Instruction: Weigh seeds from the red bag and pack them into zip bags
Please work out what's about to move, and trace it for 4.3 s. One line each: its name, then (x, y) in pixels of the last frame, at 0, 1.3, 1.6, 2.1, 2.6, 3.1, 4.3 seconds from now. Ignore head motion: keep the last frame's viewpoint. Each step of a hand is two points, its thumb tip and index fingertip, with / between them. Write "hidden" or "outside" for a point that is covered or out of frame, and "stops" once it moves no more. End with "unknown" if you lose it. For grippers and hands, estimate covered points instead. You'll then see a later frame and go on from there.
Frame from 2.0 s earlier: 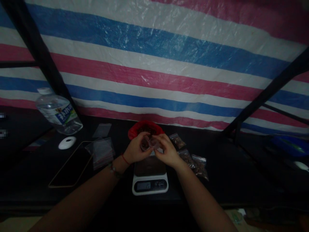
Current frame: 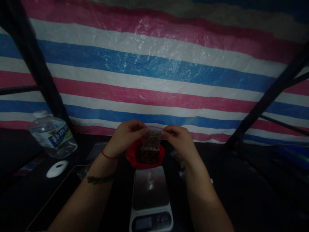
small clear zip bag of seeds: (152, 140) (157, 143) (159, 145) (156, 148) (156, 138) (157, 134) (152, 140)
left hand: (149, 129)/(147, 132) (155, 135)/(153, 137) (158, 140)/(156, 141) (158, 138)/(156, 140) (158, 139)/(156, 134) (159, 142)/(162, 130) (148, 134)/(149, 135)
right hand: (161, 132)/(160, 133) (162, 134)/(161, 135) (162, 137)/(161, 138) (159, 138)/(159, 138) (155, 138)/(155, 134) (159, 131)/(157, 132) (147, 142)/(145, 143)

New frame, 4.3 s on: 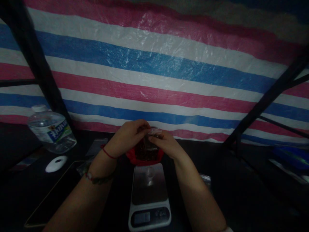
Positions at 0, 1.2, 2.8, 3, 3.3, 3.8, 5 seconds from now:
small clear zip bag of seeds: (153, 137) (152, 142) (193, 158) stops
empty clear zip bag: hidden hidden (99, 173) (98, 169) (96, 162) (158, 141) (151, 153)
left hand: (150, 130)/(150, 132) (153, 131)/(153, 132) (100, 189)/(101, 185) unknown
right hand: (148, 139)/(146, 140) (145, 136)/(145, 144) (168, 146)/(165, 145) (169, 153)/(165, 151) (167, 156)/(163, 154) (163, 157)/(160, 148) (161, 160)/(159, 162)

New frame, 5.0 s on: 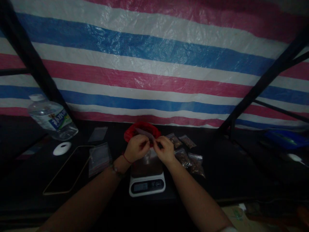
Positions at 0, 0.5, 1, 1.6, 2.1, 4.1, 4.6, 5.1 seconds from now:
small clear plastic cup: (147, 157) (147, 157) (147, 157) (147, 157) (146, 155) hidden (168, 136) (165, 127)
empty clear zip bag: (146, 136) (148, 137) (145, 137) (149, 144) (128, 129) hidden hidden (124, 124)
left hand: (150, 142)/(149, 144) (150, 143)/(149, 146) (152, 144)/(150, 147) (151, 148)/(156, 135) (133, 131)/(130, 126) unknown
right hand: (156, 141)/(154, 143) (158, 140)/(156, 144) (154, 143)/(149, 139) (152, 145)/(150, 141) (146, 159)/(142, 152) (153, 134)/(147, 131) (156, 136)/(152, 134) (159, 121)/(155, 117)

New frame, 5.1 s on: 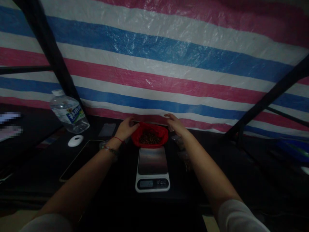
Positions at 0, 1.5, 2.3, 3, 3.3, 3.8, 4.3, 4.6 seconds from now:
small clear plastic cup: (171, 128) (157, 138) (156, 139) (153, 139) (152, 138) (153, 135) stops
empty clear zip bag: (132, 122) hidden hidden hidden hidden (145, 135) (142, 133) (141, 133)
left hand: (139, 124)/(136, 119) (147, 143)/(148, 134) (149, 142)/(148, 142) (148, 142)/(148, 142) (147, 139)/(149, 136) (148, 137)/(152, 130) (146, 136)/(146, 125) (145, 136)/(146, 126)
right hand: (166, 122)/(163, 118) (159, 140)/(155, 134) (159, 142)/(154, 136) (154, 143)/(150, 141) (152, 143)/(148, 137) (151, 140)/(149, 134) (153, 139)/(152, 132) (152, 140)/(152, 133)

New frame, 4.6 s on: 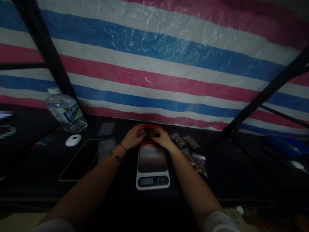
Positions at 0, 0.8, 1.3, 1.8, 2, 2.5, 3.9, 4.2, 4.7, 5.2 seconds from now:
small clear plastic cup: (154, 134) (150, 148) stops
empty clear zip bag: (141, 131) (139, 129) (142, 131) (146, 133) (147, 131) (142, 132) (134, 128) stops
left hand: (144, 135)/(146, 124) (143, 132)/(140, 120) (144, 135)/(143, 121) (142, 132)/(142, 124) (141, 130)/(138, 121) (146, 139)/(145, 123) (138, 131)/(133, 121) stops
right hand: (152, 138)/(151, 132) (156, 137)/(153, 128) (150, 131)/(144, 132) (152, 135)/(147, 134) (152, 133)/(148, 127) (143, 132)/(141, 130) (151, 137)/(148, 136) (152, 136)/(149, 135) (152, 140)/(150, 136) (155, 138)/(151, 139)

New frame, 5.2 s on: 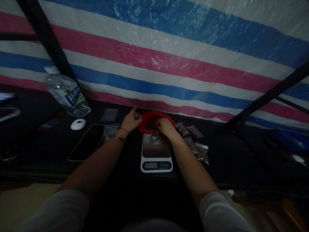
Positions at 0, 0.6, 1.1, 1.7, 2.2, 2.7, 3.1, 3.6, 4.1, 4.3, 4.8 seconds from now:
left hand: (142, 118)/(137, 108) (142, 117)/(136, 108) (142, 117)/(136, 107) (141, 117)/(136, 107) (141, 116)/(130, 105) (142, 116)/(135, 112) (140, 114)/(135, 107) (144, 118)/(140, 104) stops
right hand: (158, 126)/(155, 126) (153, 131)/(149, 130) (152, 134)/(150, 131) (152, 139)/(150, 135) (167, 122)/(163, 122) (168, 121)/(164, 122) (170, 120)/(165, 122) (169, 120)/(164, 121) (156, 133)/(154, 131) (155, 133)/(153, 132) (155, 130)/(154, 130)

